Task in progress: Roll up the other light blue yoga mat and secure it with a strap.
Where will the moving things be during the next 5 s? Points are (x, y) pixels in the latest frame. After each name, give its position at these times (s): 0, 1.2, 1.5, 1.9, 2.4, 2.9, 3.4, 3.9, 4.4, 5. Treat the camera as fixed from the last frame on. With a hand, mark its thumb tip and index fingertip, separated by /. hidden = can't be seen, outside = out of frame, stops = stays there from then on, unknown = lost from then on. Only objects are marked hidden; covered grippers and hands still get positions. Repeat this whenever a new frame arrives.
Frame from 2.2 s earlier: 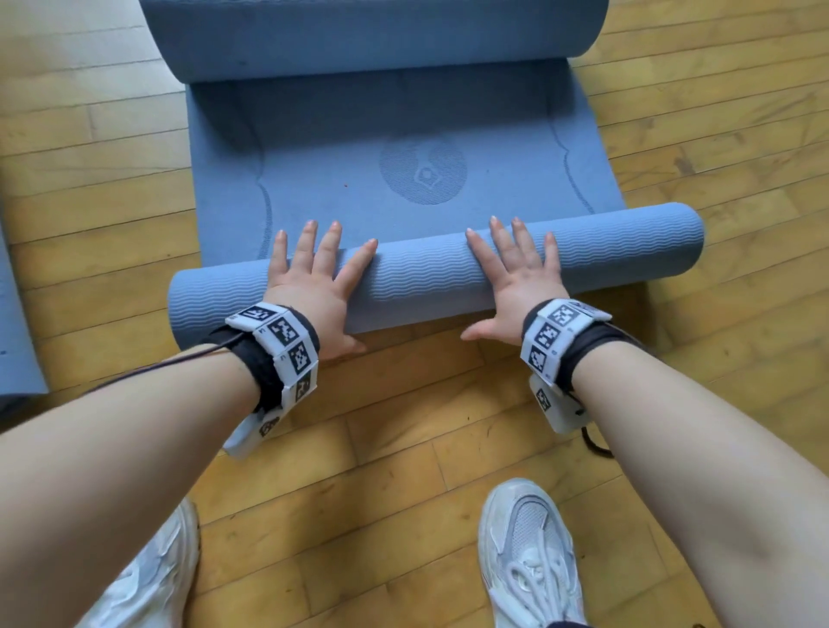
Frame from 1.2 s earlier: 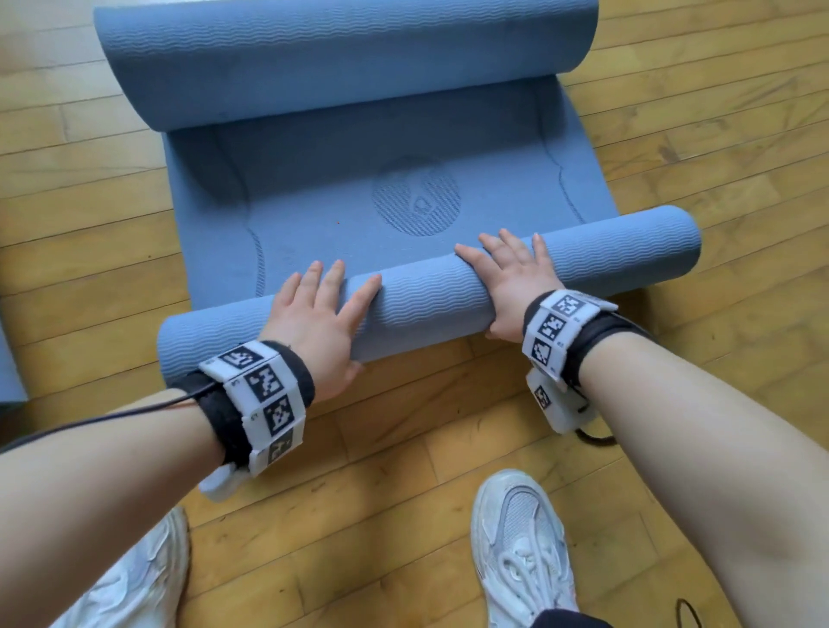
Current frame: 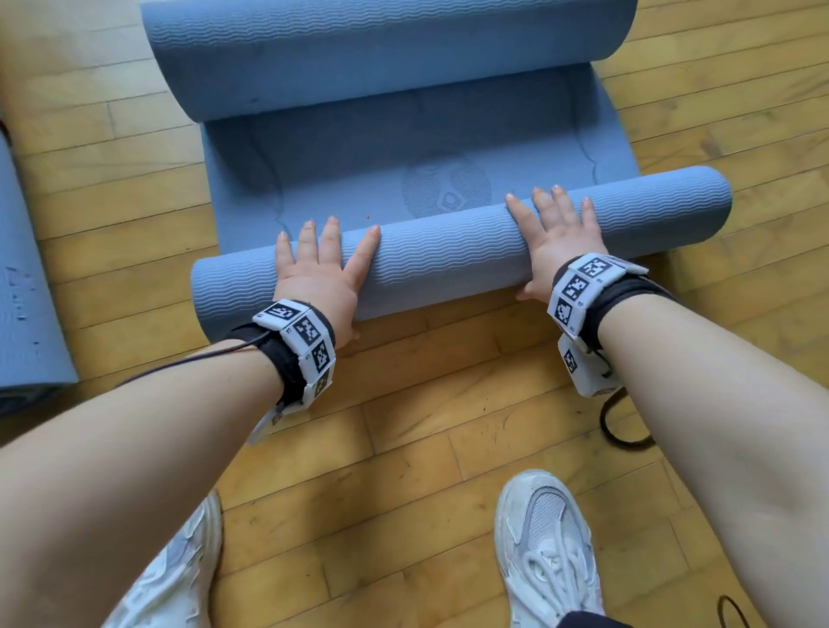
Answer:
light blue yoga mat: (456, 233) (443, 264) (452, 257) (441, 251) (429, 235) (433, 217) (439, 250) (442, 280) (440, 264) (438, 243)
left hand: (360, 323)/(370, 221) (378, 325)/(369, 255) (379, 310)/(366, 241) (388, 323)/(372, 242) (375, 325)/(377, 236) (340, 293)/(364, 203) (344, 322)/(370, 232) (350, 347)/(369, 261) (381, 315)/(366, 231) (368, 304)/(353, 207)
right hand: (519, 292)/(511, 194) (497, 328)/(482, 236) (492, 342)/(494, 245) (462, 306)/(481, 219) (463, 302)/(486, 208) (491, 275)/(480, 180) (504, 305)/(487, 220) (500, 330)/(478, 241) (460, 305)/(476, 232) (447, 298)/(463, 209)

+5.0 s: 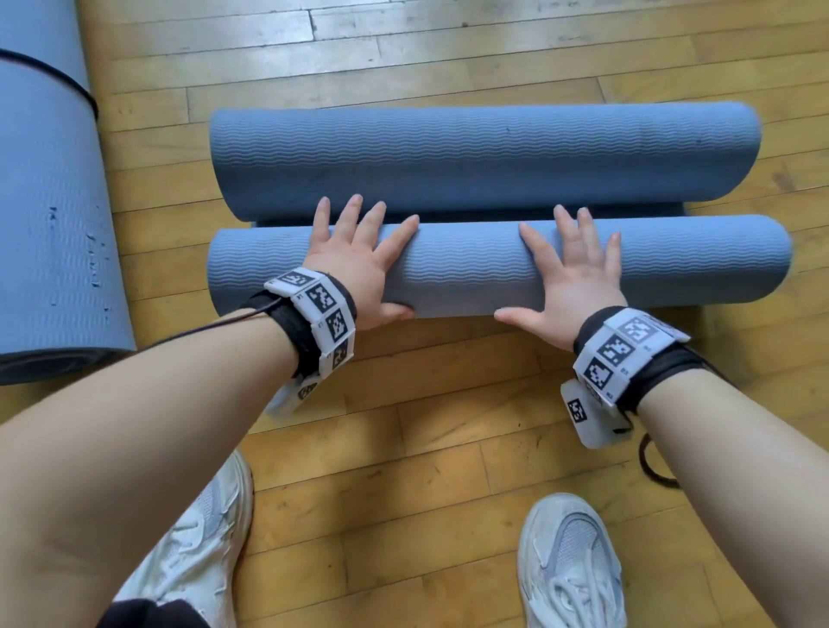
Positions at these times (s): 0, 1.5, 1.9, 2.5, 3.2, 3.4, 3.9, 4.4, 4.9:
light blue yoga mat: (495, 253) (481, 289) (476, 281) (477, 260) (474, 249) (476, 282) (481, 303) (475, 282) (477, 262)
left hand: (417, 306)/(414, 209) (409, 293)/(392, 236) (408, 268)/(384, 208) (401, 244)/(377, 204) (373, 316)/(388, 210) (372, 349)/(391, 243) (411, 299)/(389, 233) (400, 270)/(384, 221) (409, 224)/(382, 180)
right hand: (496, 309)/(523, 221) (498, 268)/(509, 230) (495, 251)/(503, 219) (491, 230)/(498, 198) (490, 315)/(482, 214) (494, 342)/(481, 242) (476, 290)/(490, 244) (472, 242)/(493, 200) (475, 241)/(485, 207)

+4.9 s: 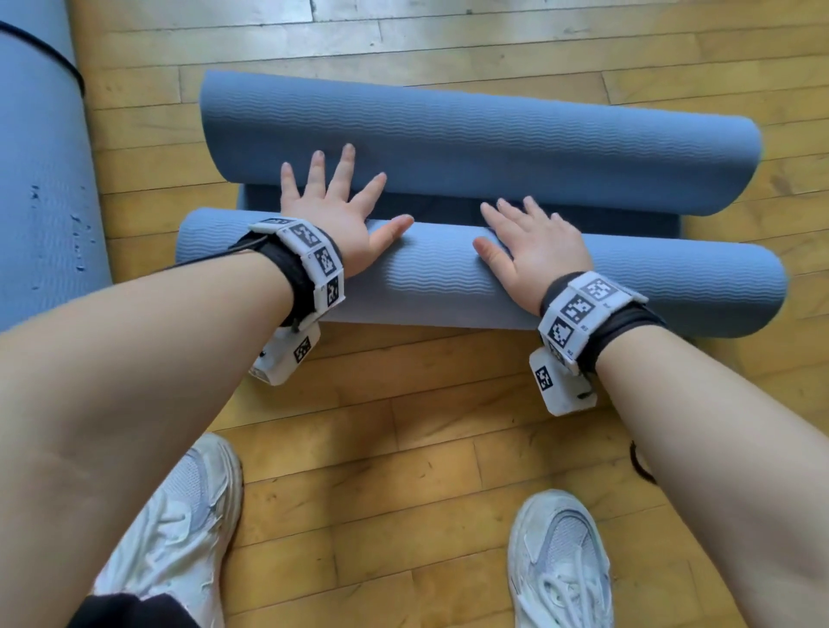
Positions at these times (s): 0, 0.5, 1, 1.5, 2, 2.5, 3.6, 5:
light blue yoga mat: (477, 256) (474, 238) (477, 226) (472, 245) (472, 275) (473, 264) (465, 225) (474, 262)
left hand: (408, 215)/(381, 169) (382, 305)/(386, 189) (383, 282)/(384, 173) (371, 312)/(390, 205) (417, 305)/(389, 226) (414, 266)/(389, 213) (380, 284)/(397, 178) (406, 299)/(400, 209)
right hand: (475, 234)/(485, 200) (477, 190)/(496, 161) (480, 302)/(491, 189) (502, 310)/(490, 207) (456, 273)/(477, 226) (461, 228)/(491, 174) (453, 221)/(478, 168) (463, 211)/(488, 179)

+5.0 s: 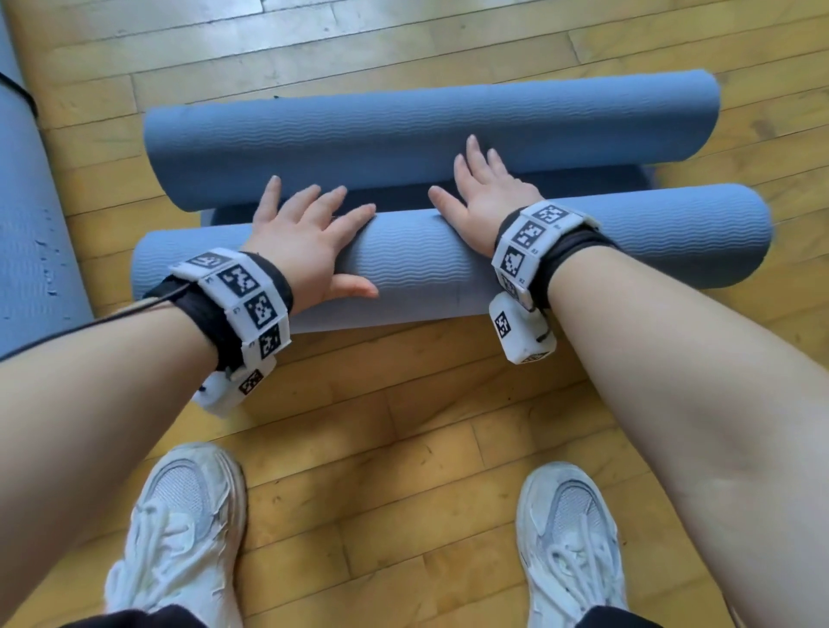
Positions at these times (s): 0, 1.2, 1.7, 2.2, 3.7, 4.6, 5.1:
light blue yoga mat: (451, 243) (451, 226) (452, 222) (454, 259) (464, 243) (455, 220) (452, 208)
left hand: (382, 288)/(369, 197) (365, 227)/(315, 163) (363, 208)/(312, 149) (354, 340)/(362, 222) (395, 291)/(368, 194) (378, 281)/(350, 181) (363, 265)/(349, 149)
right hand: (433, 192)/(457, 156) (420, 180)/(440, 145) (442, 293)/(418, 177) (459, 319)/(428, 214) (430, 197)/(443, 154) (432, 173)/(445, 158) (426, 248)/(442, 153)

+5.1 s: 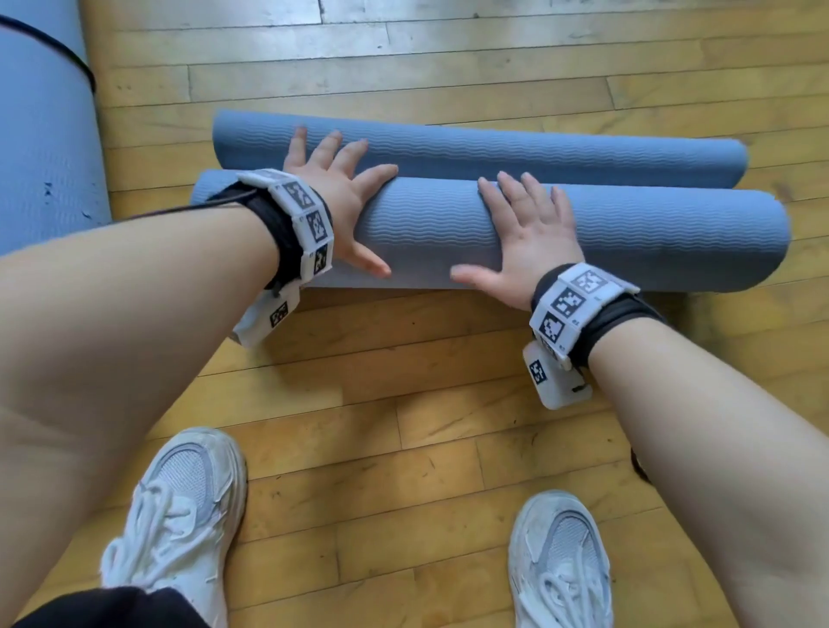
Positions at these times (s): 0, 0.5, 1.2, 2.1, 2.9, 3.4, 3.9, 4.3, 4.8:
light blue yoga mat: (486, 230) (482, 260) (489, 274) (475, 237) (470, 250) (465, 248) (461, 227) (460, 279) (444, 279)
left hand: (394, 274)/(393, 162) (369, 323)/(386, 212) (365, 321)/(386, 216) (366, 215)/(353, 179) (346, 303)/(373, 192) (398, 290)/(414, 206) (386, 280)/(415, 170) (415, 320)/(469, 218) (479, 338)/(498, 222)
right hand: (455, 265)/(482, 177) (497, 319)/(475, 213) (472, 228)/(480, 206) (494, 209)/(512, 176) (518, 309)/(506, 212) (526, 280)/(532, 216) (526, 283)/(524, 177) (585, 318)/(601, 239) (667, 457)/(702, 413)

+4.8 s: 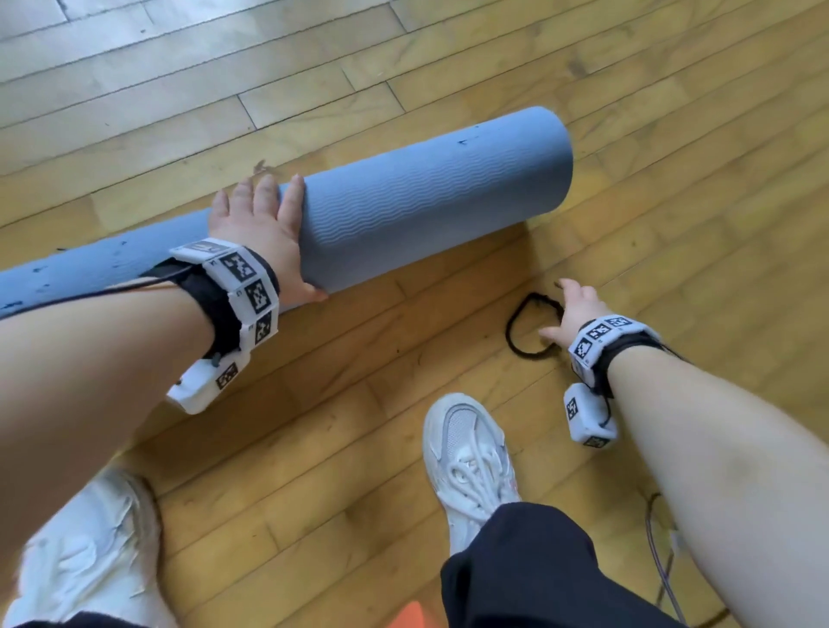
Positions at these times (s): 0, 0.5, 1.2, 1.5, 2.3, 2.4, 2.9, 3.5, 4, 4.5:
light blue yoga mat: (266, 243) (260, 239) (275, 239) (285, 192) hidden hidden hidden hidden hidden hidden
black cord strap: (535, 326) (543, 271) (479, 234) (502, 173) hidden hidden hidden hidden hidden hidden
left hand: (327, 288)/(296, 172) (323, 283)/(294, 167) (324, 273)/(294, 171) (293, 254)/(269, 114) unknown
right hand: (540, 334)/(559, 286) (560, 254)/(555, 272) (498, 217)/(489, 219) (509, 149)/(495, 142) unknown

